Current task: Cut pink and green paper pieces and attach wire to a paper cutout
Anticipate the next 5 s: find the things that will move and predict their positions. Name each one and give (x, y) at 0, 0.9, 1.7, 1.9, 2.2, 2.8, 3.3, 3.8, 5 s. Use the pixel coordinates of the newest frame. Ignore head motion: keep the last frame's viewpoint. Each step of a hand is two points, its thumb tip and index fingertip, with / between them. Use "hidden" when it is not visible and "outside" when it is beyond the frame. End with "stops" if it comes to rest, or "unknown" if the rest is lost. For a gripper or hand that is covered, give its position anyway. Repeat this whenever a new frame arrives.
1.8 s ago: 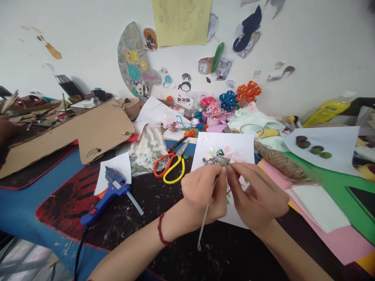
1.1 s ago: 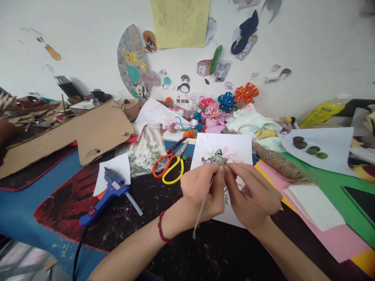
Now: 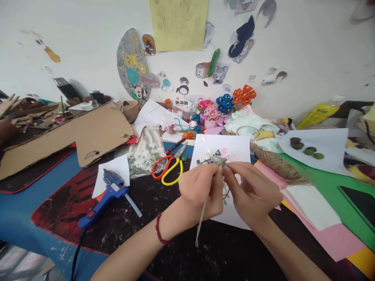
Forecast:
thin metal wire with looped end: (204, 209) (201, 193) (198, 203) (199, 204) (200, 205) (202, 209) (199, 202) (210, 219) (211, 220)
left hand: (221, 172)/(224, 178) (220, 170)/(221, 179) (220, 171)/(222, 177) (222, 171)/(224, 178) (222, 172)/(224, 179) (220, 173)/(223, 181) (220, 172)/(223, 180) (222, 175)/(220, 185) (222, 176)/(225, 182)

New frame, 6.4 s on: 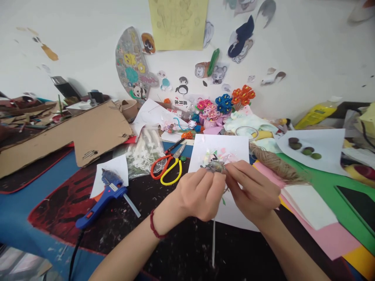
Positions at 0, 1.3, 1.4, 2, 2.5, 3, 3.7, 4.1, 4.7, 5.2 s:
gray paper cutout with string loop: (217, 167) (219, 162) (220, 164) (221, 169) (224, 168) (223, 167) (222, 166) (226, 167) stops
thin metal wire with looped end: (214, 226) (199, 202) (197, 187) (187, 180) (198, 184) (199, 177) (202, 167) (208, 173) (204, 176) (198, 200)
left hand: (222, 183)/(222, 185) (219, 171)/(221, 179) (219, 168)/(219, 178) (220, 169)/(217, 180) (223, 174)/(220, 185) (221, 173)/(219, 184) (219, 162)/(221, 167) (222, 167)/(227, 169) stops
right hand: (227, 173)/(222, 173) (226, 172)/(219, 168) (227, 170)/(220, 168) (223, 169)/(219, 167) (232, 170)/(225, 174) (223, 177)/(223, 172) (228, 164)/(226, 159) (228, 163)/(224, 166) (231, 166)/(230, 177) (234, 168)/(226, 167)

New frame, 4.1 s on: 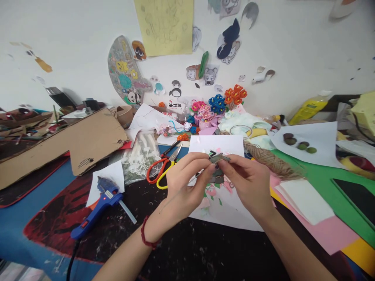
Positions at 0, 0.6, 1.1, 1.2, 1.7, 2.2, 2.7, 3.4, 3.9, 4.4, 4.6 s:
thin metal wire with looped end: (198, 175) (194, 178) (188, 203) (191, 205) (201, 223) (196, 216) (189, 209) (189, 208) (198, 221) (192, 218) (191, 216)
left hand: (212, 168)/(216, 170) (212, 167)/(215, 168) (213, 169)/(216, 171) (213, 169)/(217, 172) (215, 180)/(220, 179) (214, 173)/(218, 179) (213, 173)/(217, 177) (215, 174)/(218, 179) (212, 177)/(218, 186) (212, 175)/(215, 184) (213, 175)/(216, 182)
right hand: (219, 163)/(216, 166) (221, 167)/(222, 177) (224, 168)/(216, 168) (225, 170)/(215, 168) (223, 173)/(216, 169) (221, 174)/(213, 172) (225, 166)/(221, 169) (221, 172)/(217, 174) (220, 174)/(214, 171) (221, 170)/(217, 171) (220, 170)/(215, 169)

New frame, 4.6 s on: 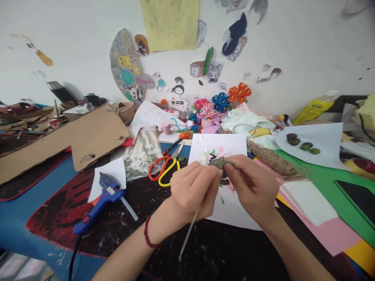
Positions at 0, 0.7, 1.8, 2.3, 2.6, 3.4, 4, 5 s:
thin metal wire with looped end: (196, 215) (197, 213) (197, 194) hidden hidden hidden hidden hidden
left hand: (219, 173)/(222, 181) (218, 173)/(222, 180) (218, 167)/(218, 172) (218, 170)/(216, 170) (211, 165)/(214, 167) (214, 164)/(213, 170) (216, 165)/(215, 174) (214, 165)/(215, 174)
right hand: (225, 168)/(220, 168) (226, 171)/(219, 169) (221, 167)/(218, 166) (218, 162)/(217, 168) (225, 157)/(225, 164) (220, 160)/(219, 163) (221, 160)/(222, 166) (221, 164)/(215, 162)

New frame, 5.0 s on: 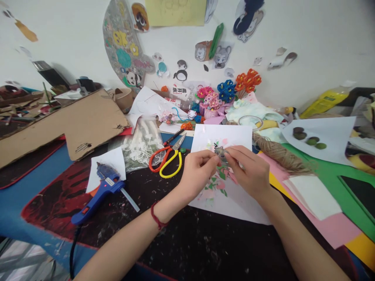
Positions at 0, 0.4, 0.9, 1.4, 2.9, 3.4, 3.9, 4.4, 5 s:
gray paper cutout with string loop: (221, 156) (221, 156) (223, 160) (222, 159) (225, 160) (223, 161) (224, 170) (224, 170) (221, 173)
left hand: (221, 158)/(221, 167) (222, 158)/(220, 169) (221, 157)/(219, 168) (219, 159)/(215, 169) (217, 159)/(217, 166) (209, 153)/(214, 157) (234, 163)/(223, 162) (234, 161)/(221, 162) (230, 163)/(221, 165)
right hand: (228, 157)/(222, 155) (228, 160)/(221, 159) (229, 156)/(223, 155) (224, 160)/(221, 152) (232, 156)/(230, 153) (234, 159)/(234, 156) (231, 166)/(232, 168) (231, 164)/(231, 165) (229, 172)/(229, 172)

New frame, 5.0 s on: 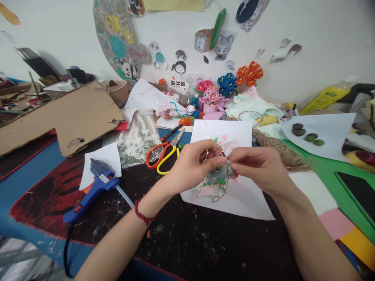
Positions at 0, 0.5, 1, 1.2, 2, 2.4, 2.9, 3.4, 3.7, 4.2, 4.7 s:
gray paper cutout with string loop: (221, 169) (223, 168) (222, 165) (221, 162) (223, 153) (224, 152) (226, 151) (226, 152) (226, 152) (226, 156) (225, 157)
left hand: (231, 159)/(220, 162) (229, 159)/(220, 161) (227, 155)/(219, 157) (225, 152)/(217, 154) (218, 152)/(216, 155) (218, 156)/(219, 160) (219, 160)/(220, 165) (219, 159)/(221, 163) (220, 160)/(221, 164) (222, 165)/(222, 172) (222, 168)/(221, 178)
right hand: (229, 169)/(229, 168) (229, 164)/(231, 165) (230, 159)/(230, 157) (230, 158)/(228, 156) (231, 152)/(230, 157) (234, 154)/(229, 157) (235, 154)/(229, 156) (235, 155)/(229, 155) (235, 156)/(229, 156) (232, 160)/(225, 158) (234, 162)/(227, 164)

